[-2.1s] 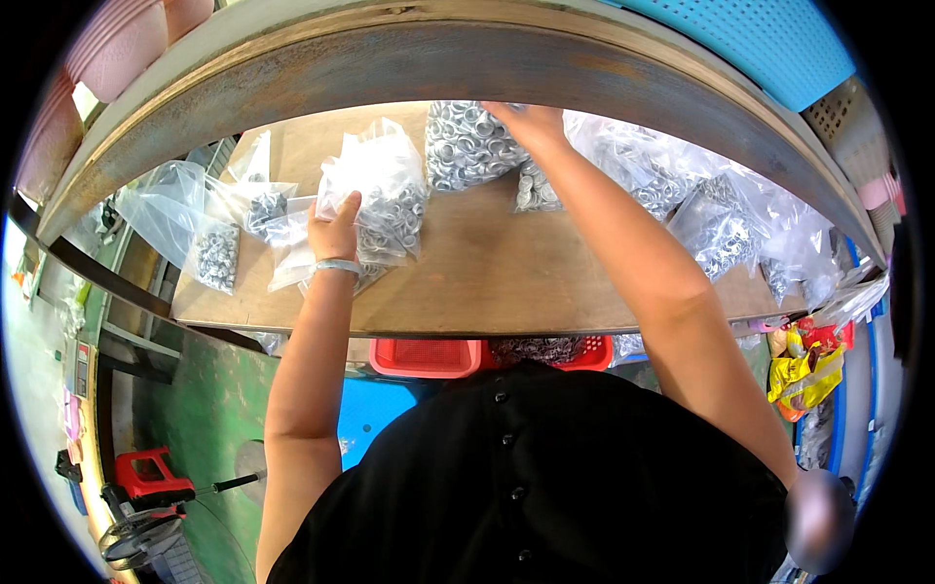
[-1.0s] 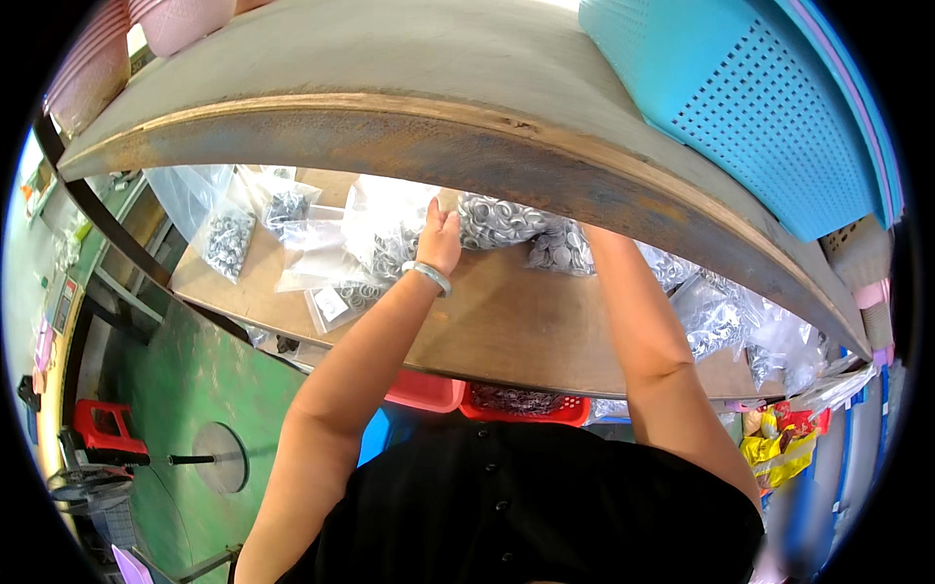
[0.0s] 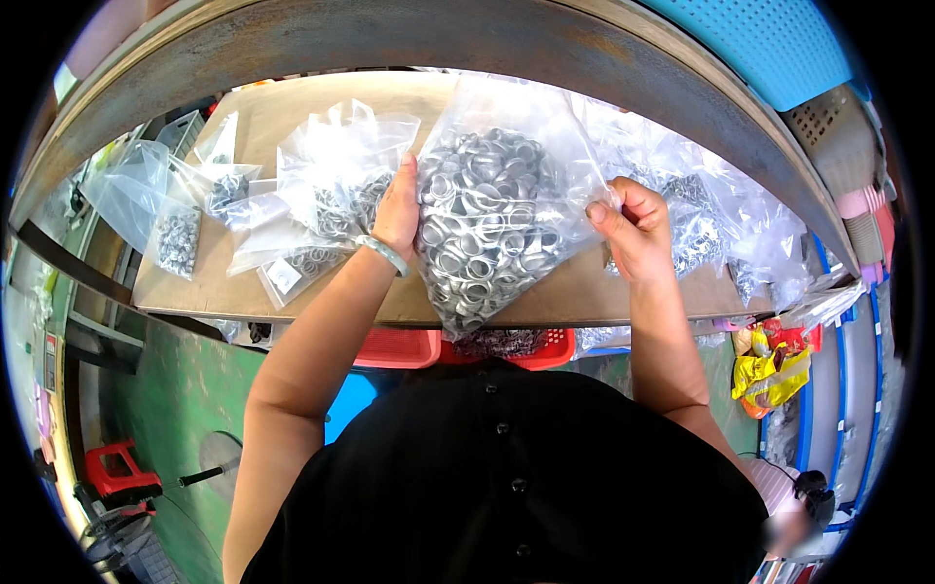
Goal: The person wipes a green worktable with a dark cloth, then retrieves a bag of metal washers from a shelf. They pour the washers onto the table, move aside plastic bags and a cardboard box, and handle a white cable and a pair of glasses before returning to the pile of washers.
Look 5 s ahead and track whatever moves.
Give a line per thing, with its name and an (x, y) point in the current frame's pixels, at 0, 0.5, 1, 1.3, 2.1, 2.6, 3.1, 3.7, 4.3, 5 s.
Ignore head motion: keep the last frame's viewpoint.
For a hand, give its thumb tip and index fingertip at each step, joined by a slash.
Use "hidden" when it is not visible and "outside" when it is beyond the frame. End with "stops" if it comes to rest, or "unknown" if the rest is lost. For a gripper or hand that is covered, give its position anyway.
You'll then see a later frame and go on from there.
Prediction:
large clear plastic washer bag: (500, 212) (496, 215) (502, 220) (508, 218) (529, 221) (609, 250) (609, 250) (609, 250) (609, 250) (552, 226)
single metal washer: hidden hidden hidden hidden hidden (609, 135) (610, 145) (612, 154) (558, 119) hidden
left hand: (409, 155)/(446, 162) (407, 156)/(442, 164) (406, 157)/(438, 166) (399, 158)/(425, 165) (405, 202)/(405, 187) (433, 229)/(433, 210) (559, 218)/(595, 175) (567, 229)/(580, 194) (548, 239)/(566, 221) (519, 255)/(551, 240)
right hand: (589, 211)/(604, 220) (604, 222)/(607, 196) (618, 211)/(622, 175) (571, 128)/(552, 108) (538, 118)/(525, 106) (616, 133)/(601, 124) (619, 139)/(601, 122) (620, 143)/(605, 126) (573, 128)/(569, 110) (610, 179)/(593, 159)

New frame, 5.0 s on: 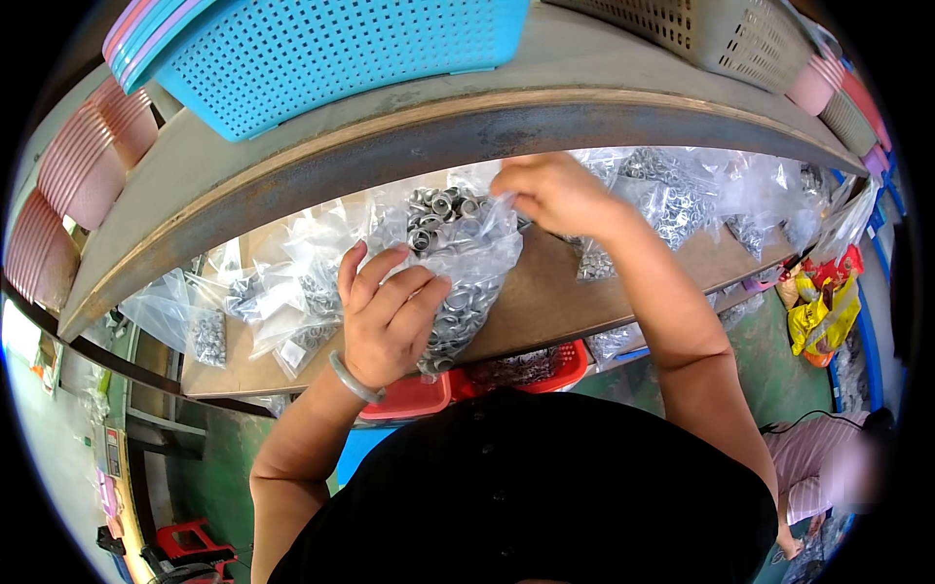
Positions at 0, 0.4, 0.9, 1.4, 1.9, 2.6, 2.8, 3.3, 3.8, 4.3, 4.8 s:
large clear plastic washer bag: (456, 266) (445, 266) (448, 291) (440, 294) (438, 297) (418, 271) (412, 264) (420, 266) (411, 267) (418, 264) (411, 265)
left hand: (428, 300)/(442, 281) (413, 267)/(336, 202) (417, 256)/(417, 230) (411, 249)/(396, 227) (421, 250)/(405, 227) (423, 311)/(379, 271) (425, 310)/(379, 270) unknown
right hand: (520, 197)/(492, 186) (563, 181)/(576, 131) (414, 274)/(450, 158) (413, 194)/(409, 187) (406, 233)/(425, 180) (460, 198)/(467, 187) (459, 192)/(462, 187) stops

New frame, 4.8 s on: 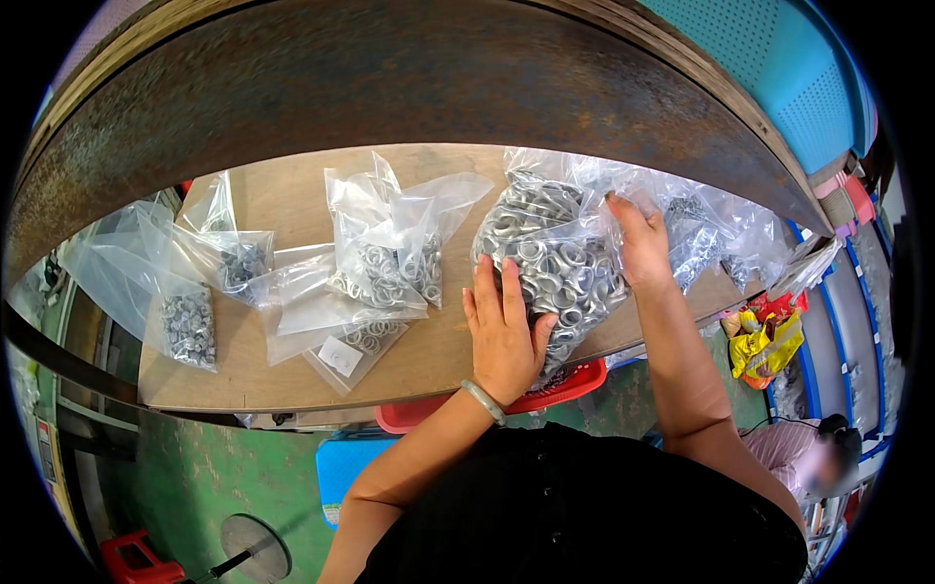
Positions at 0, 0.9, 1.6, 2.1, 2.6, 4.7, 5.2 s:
large clear plastic washer bag: (551, 261) (551, 261) (550, 260) (550, 260) (550, 261) (518, 265) (544, 270)
right hand: (613, 197)/(603, 192) (612, 198)/(602, 191) (611, 197)/(601, 190) (610, 198)/(602, 192) (611, 198)/(601, 192) (545, 198)/(537, 196) (606, 209)/(586, 216)

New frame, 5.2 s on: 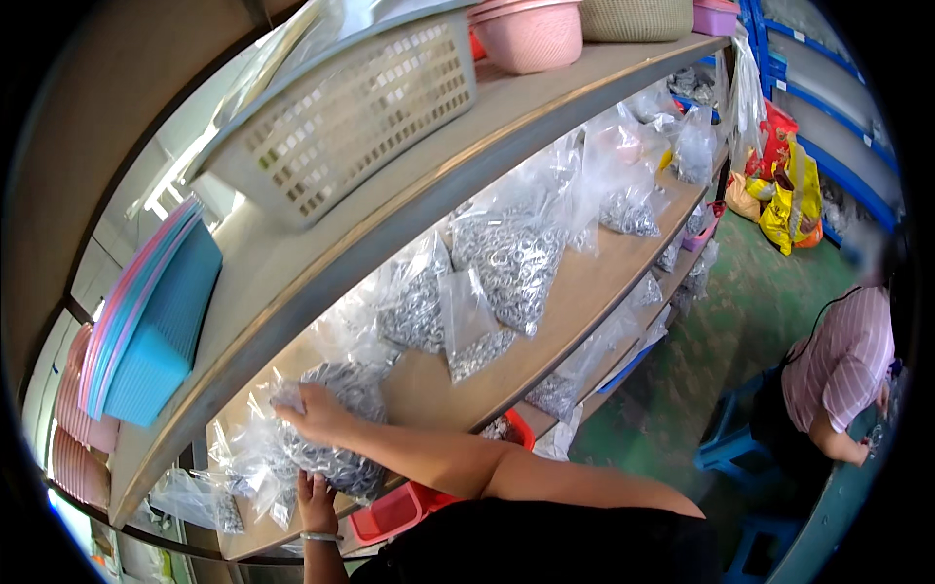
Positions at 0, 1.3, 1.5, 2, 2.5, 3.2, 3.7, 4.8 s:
large clear plastic washer bag: (336, 426) (540, 580) outside outside hidden hidden hidden hidden
left hand: (316, 477)/(306, 466) (477, 512)/(516, 507) (566, 523)/(600, 530) outside unknown
right hand: (276, 407)/(286, 408) outside outside outside unknown

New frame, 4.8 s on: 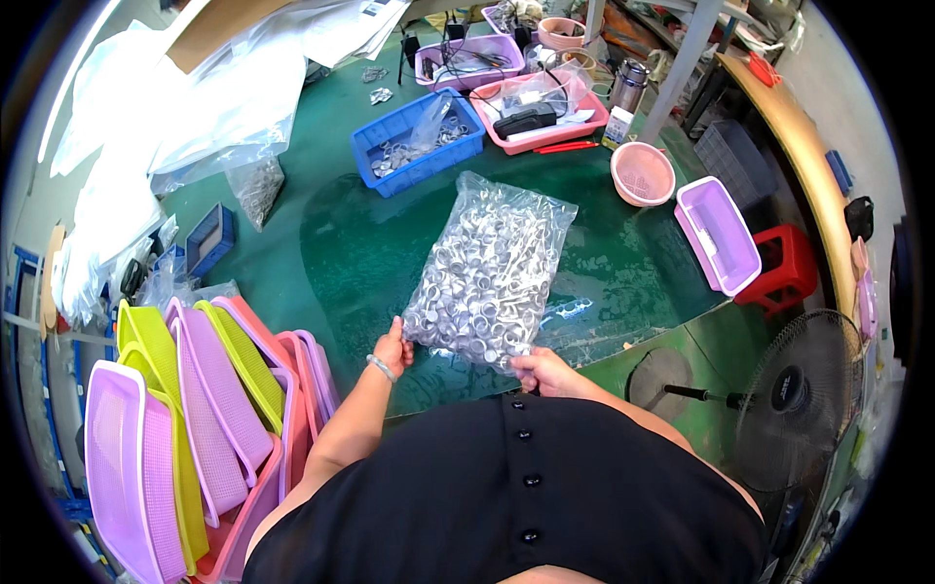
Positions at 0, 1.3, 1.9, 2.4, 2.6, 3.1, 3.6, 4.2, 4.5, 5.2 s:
large clear plastic washer bag: (489, 274) (500, 273) (500, 261) (526, 213) (523, 215) (516, 213) (526, 236) (500, 304) (505, 317) (542, 387)
pile of metal washers: hidden hidden hidden (513, 181) (510, 184) (507, 187) (510, 209) (505, 229) stops
left hand: (396, 316)/(403, 341) (451, 301)/(451, 335) (437, 285)/(442, 301) (426, 177)/(426, 201) (421, 185)/(423, 208) (388, 185)/(398, 206) (384, 219)/(401, 248) (449, 273)/(503, 268) (465, 283)/(508, 280) (451, 329)/(483, 329)
right hand: (513, 361)/(513, 361) (546, 355)/(544, 363) (551, 307)/(553, 319) (612, 180)/(617, 204) (613, 181)/(619, 204) (619, 182)/(622, 204) (645, 225)/(650, 251) (604, 251)/(602, 271) (592, 247)/(595, 266) (630, 393)/(648, 391)

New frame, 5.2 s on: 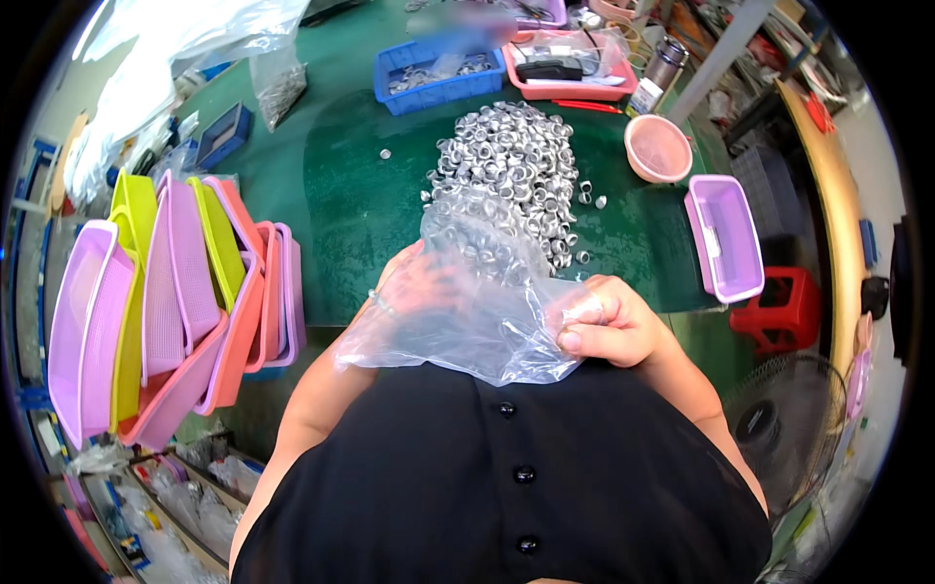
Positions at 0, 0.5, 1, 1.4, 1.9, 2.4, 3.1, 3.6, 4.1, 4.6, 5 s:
large clear plastic washer bag: (467, 299) (458, 322) (452, 319) (452, 318) (444, 281) (375, 132) (409, 56) (431, 65) (396, 40) outside outside
left hand: (419, 244)/(451, 252) (416, 235)/(445, 255) (409, 235)/(453, 255) (401, 230)/(447, 249) (355, 197)/(371, 144) (289, 152)/(294, 85) (206, 97)/(226, 96) (119, 32)/(128, 46) unknown
right hand: (564, 337)/(590, 346) (581, 352)/(617, 361) (598, 321)/(628, 336) (612, 339)/(641, 346) (615, 436)/(620, 425) (573, 291)/(564, 195) (561, 122)/(543, 113) (591, 160)/(569, 149) (551, 97)/(540, 85) outside outside

